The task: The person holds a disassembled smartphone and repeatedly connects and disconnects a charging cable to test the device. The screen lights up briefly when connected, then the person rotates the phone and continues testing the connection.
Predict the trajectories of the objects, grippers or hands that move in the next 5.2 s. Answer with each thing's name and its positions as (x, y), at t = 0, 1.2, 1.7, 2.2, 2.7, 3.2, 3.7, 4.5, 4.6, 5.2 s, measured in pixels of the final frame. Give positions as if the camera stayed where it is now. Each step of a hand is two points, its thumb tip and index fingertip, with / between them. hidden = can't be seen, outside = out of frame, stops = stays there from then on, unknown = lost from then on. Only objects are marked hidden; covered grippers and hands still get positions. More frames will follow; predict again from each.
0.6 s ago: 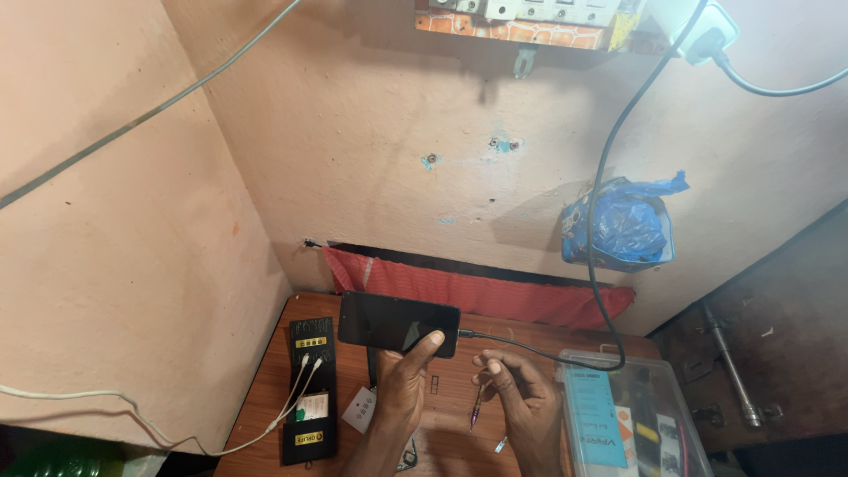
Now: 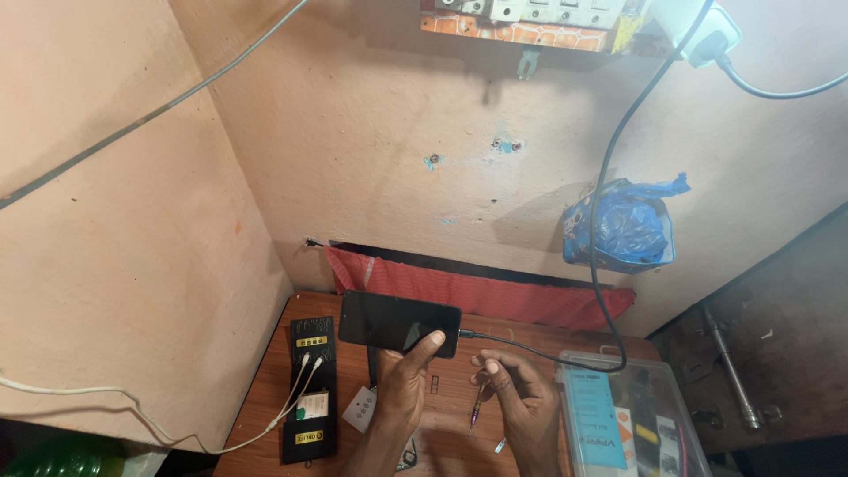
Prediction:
disassembled black smartphone: (399, 325) (399, 325) (400, 326) (402, 325) (408, 326) (431, 321) (428, 342) (418, 361) (419, 360) (454, 339)
black charging cable: (595, 285) (595, 285) (595, 285) (595, 285) (595, 285) (615, 277) (585, 297) (583, 312) (589, 311) (632, 276)
left hand: (438, 340)/(426, 325) (439, 342)/(425, 326) (438, 341)/(425, 325) (440, 340)/(429, 329) (446, 342)/(435, 346) (443, 324)/(460, 344) (393, 314)/(414, 323) (395, 324)/(424, 314) (392, 325)/(419, 314) (373, 317)/(408, 317)
right hand: (494, 365)/(484, 355) (491, 367)/(482, 358) (491, 366)/(482, 357) (469, 360)/(460, 354) (454, 351)/(453, 349) (470, 348)/(467, 343) (466, 369)/(465, 357) (460, 391)/(467, 373) (462, 386)/(469, 370) (480, 358)/(483, 348)

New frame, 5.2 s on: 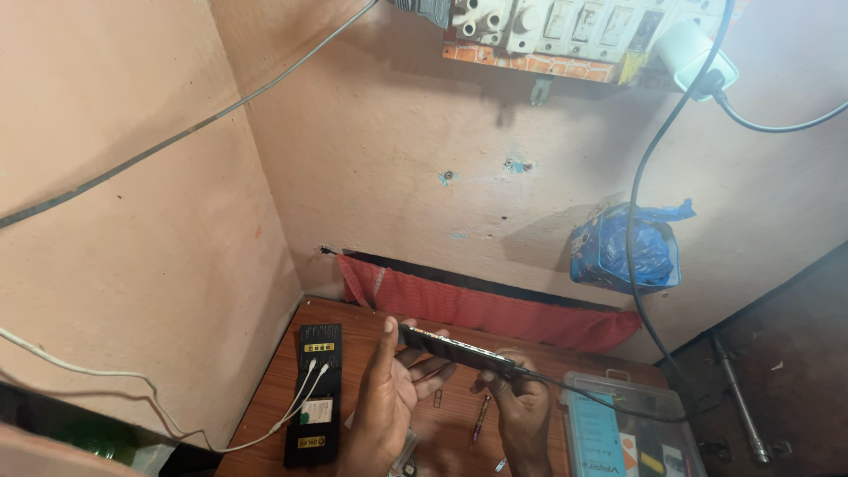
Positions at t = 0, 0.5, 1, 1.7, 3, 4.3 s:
disassembled black smartphone: (460, 352) (451, 358) (448, 363) stops
black charging cable: (637, 298) (625, 300) (620, 297) (621, 301) (620, 293) (620, 293)
left hand: (383, 325)/(416, 328) (389, 328)/(408, 338) (387, 328)/(399, 337) (385, 329)/(407, 342) (380, 326)/(386, 354) (379, 328)/(381, 356)
right hand: (485, 373)/(489, 364) (477, 375)/(480, 368) (469, 380)/(474, 379) (468, 382)/(474, 384) (473, 381)/(473, 376) (471, 380)/(472, 375)

